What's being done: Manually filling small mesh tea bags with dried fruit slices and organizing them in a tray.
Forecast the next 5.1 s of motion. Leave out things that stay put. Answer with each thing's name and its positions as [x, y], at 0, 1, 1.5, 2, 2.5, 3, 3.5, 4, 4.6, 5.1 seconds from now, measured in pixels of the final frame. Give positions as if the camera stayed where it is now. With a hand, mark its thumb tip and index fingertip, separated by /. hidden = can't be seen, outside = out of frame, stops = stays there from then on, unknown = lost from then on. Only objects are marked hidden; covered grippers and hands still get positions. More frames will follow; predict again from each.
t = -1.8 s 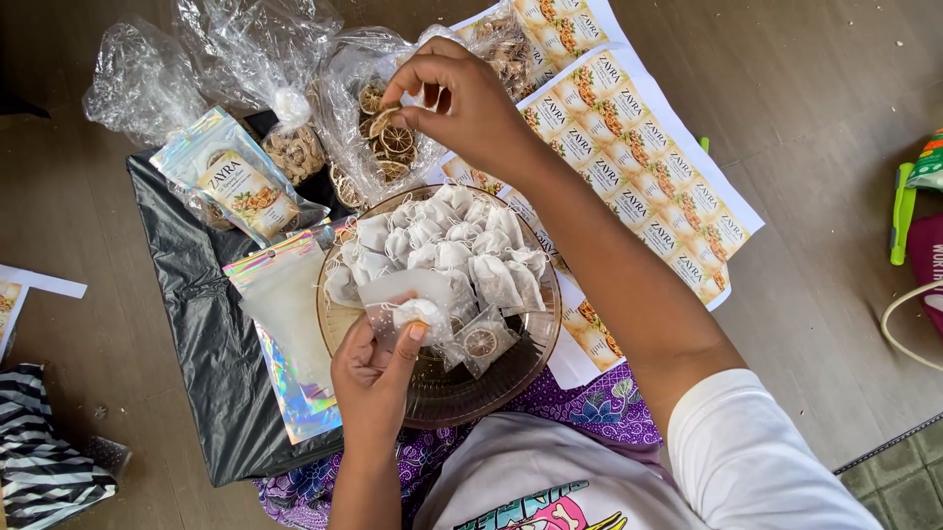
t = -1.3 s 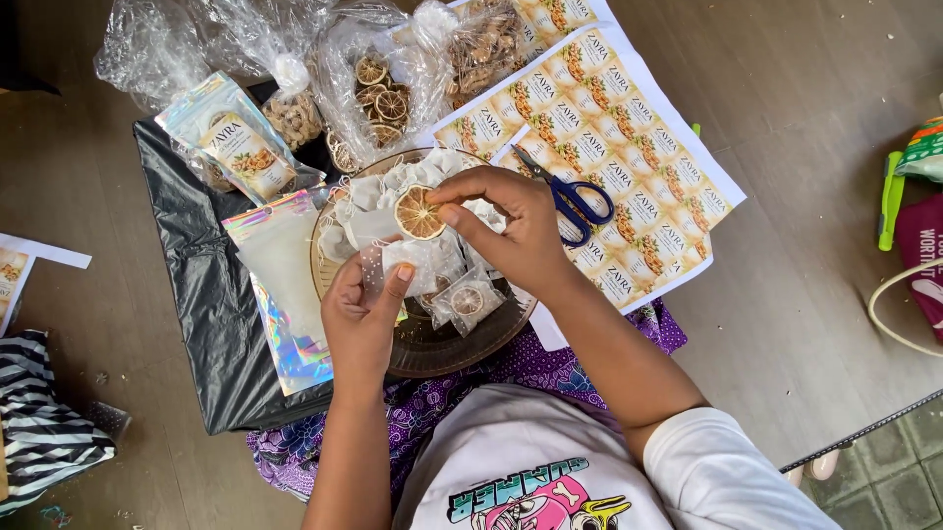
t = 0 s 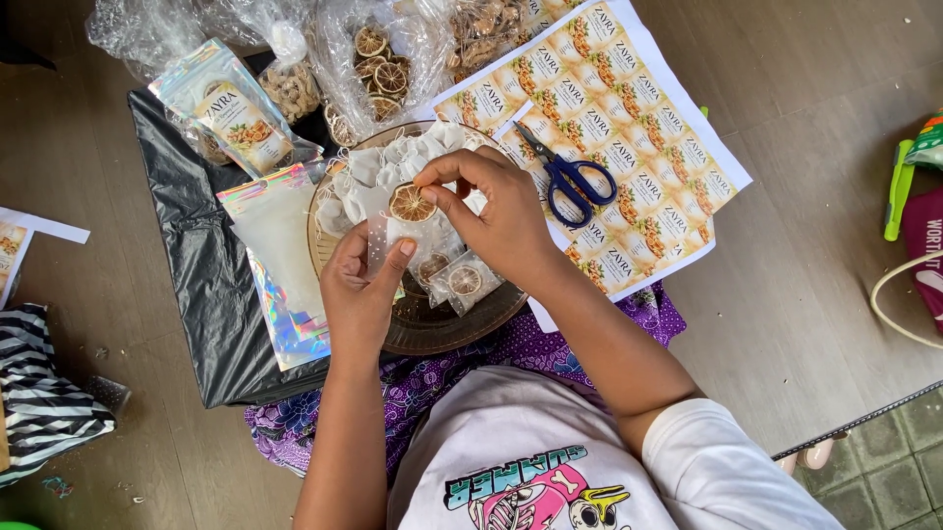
dried citrus slice: [413, 203] [407, 224] [410, 223] [410, 231] [409, 241] [400, 240] [406, 245] stops
left hand: [414, 245]/[397, 221] [415, 256]/[382, 209] [408, 252]/[374, 205] [408, 251]/[375, 202] [401, 249]/[376, 206] [398, 244]/[383, 209] [404, 248]/[392, 215] [405, 250]/[390, 219] [391, 243]/[394, 219] [373, 236]/[389, 219]
right hand: [422, 188]/[424, 185] [410, 222]/[412, 207] [415, 210]/[412, 202] [418, 211]/[413, 210] [408, 221]/[400, 220] [408, 230]/[396, 218] [406, 243]/[411, 237] [404, 249]/[404, 227] [405, 249]/[404, 241] [409, 236]/[422, 226]

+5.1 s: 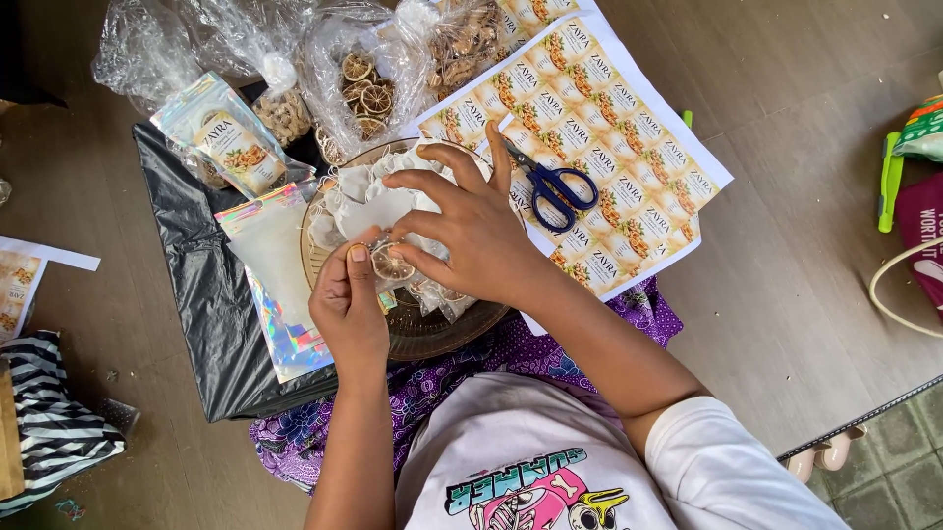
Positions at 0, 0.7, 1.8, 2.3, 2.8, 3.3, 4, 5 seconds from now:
dried citrus slice: [392, 261] [390, 257] [418, 282] [438, 293] [434, 291] [398, 289] [401, 288] [401, 275]
small clear sachet with a white tea bag: [390, 250] [387, 248] [418, 271] [436, 282] [432, 281] [394, 277] [397, 276] [398, 267]
left hand: [360, 250]/[376, 234] [362, 249]/[366, 231] [392, 264]/[372, 230] [416, 276]/[391, 230] [412, 275]/[391, 230] [371, 274]/[328, 231] [372, 272]/[330, 232] [367, 271]/[345, 249]
right hand: [393, 249]/[406, 239] [414, 234]/[414, 219] [413, 257]/[406, 198] [413, 235]/[420, 245] [413, 218]/[420, 235] [530, 149]/[525, 152] [527, 191]/[512, 184] [425, 241]/[421, 226]

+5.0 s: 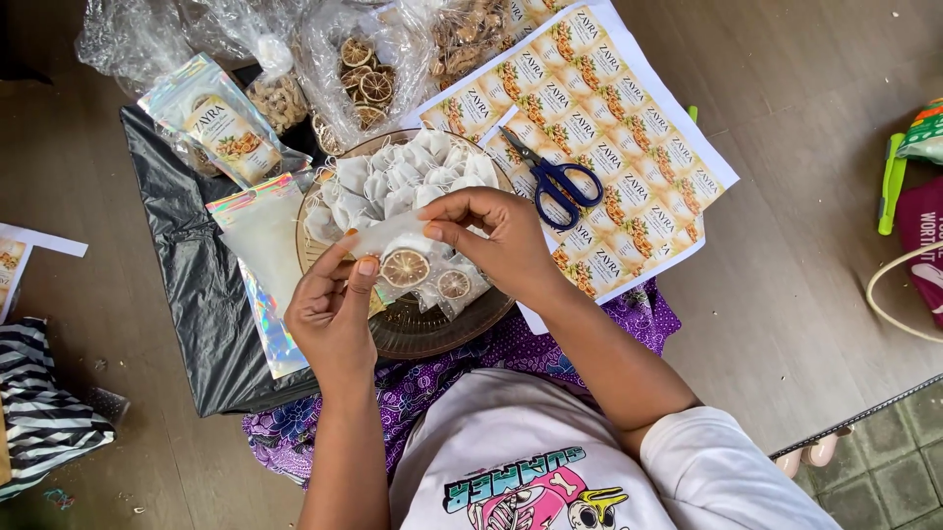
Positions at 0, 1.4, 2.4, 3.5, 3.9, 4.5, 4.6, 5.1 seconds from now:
dried citrus slice: [404, 268] [421, 321] [394, 233] [403, 233] [410, 242] [399, 240] stops
small clear sachet with a white tea bag: [401, 259] [426, 318] [396, 225] [406, 231] [411, 235] [398, 236] stops
left hand: [368, 263]/[346, 240] [371, 310]/[387, 313] [392, 225]/[396, 225] [366, 232]/[374, 241] [360, 236]/[375, 248] [369, 242]/[365, 250] [369, 239]/[366, 245] [380, 236]/[376, 244]
right hand: [429, 233]/[425, 218] [452, 269]/[453, 280] [399, 221]/[410, 217] [428, 207]/[428, 218] [408, 237]/[415, 224] [418, 231]/[423, 228] [417, 231]/[426, 227] [421, 229]/[425, 219]

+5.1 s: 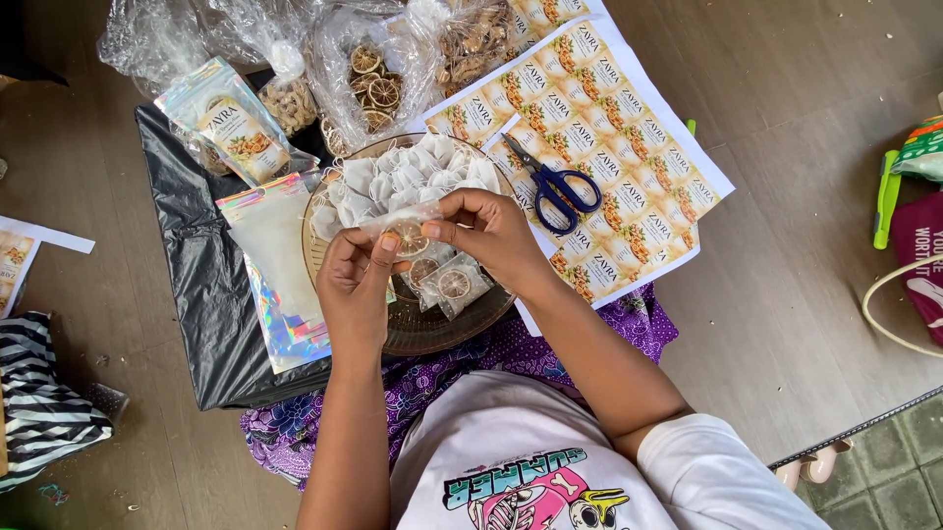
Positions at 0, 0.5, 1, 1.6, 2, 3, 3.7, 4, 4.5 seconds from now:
small clear sachet with a white tea bag: [405, 234] [406, 232] [402, 205] [417, 229] [419, 233] [423, 256] [406, 242] [410, 250] [396, 226]
left hand: [390, 235]/[385, 243] [377, 231]/[383, 242] [414, 246]/[394, 213] [392, 243]/[385, 238] [390, 245]/[388, 244] [393, 244]/[394, 258] [375, 250]/[367, 257] [371, 260]/[372, 264] [416, 264]/[401, 234]
right hand: [429, 230]/[433, 221] [433, 223]/[433, 218] [428, 233]/[407, 212] [444, 227]/[442, 222] [446, 227]/[445, 226] [438, 234]/[436, 229] [431, 249]/[432, 236] [445, 249]/[441, 240] [419, 264]/[406, 228]

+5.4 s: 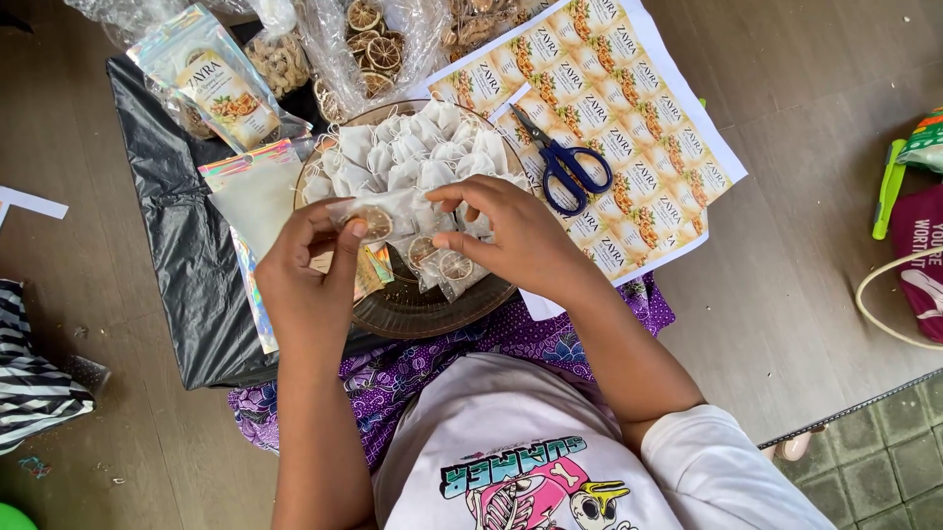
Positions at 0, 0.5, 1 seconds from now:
dried citrus slice: [371, 224] [374, 263] [439, 234]
small clear sachet with a white tea bag: [383, 219] [381, 259] [440, 234]
left hand: [359, 221]/[345, 202] [360, 261]/[362, 235] [419, 239]/[415, 225]
right hand: [436, 238]/[434, 199] [464, 252]/[464, 230] [450, 232]/[456, 194]

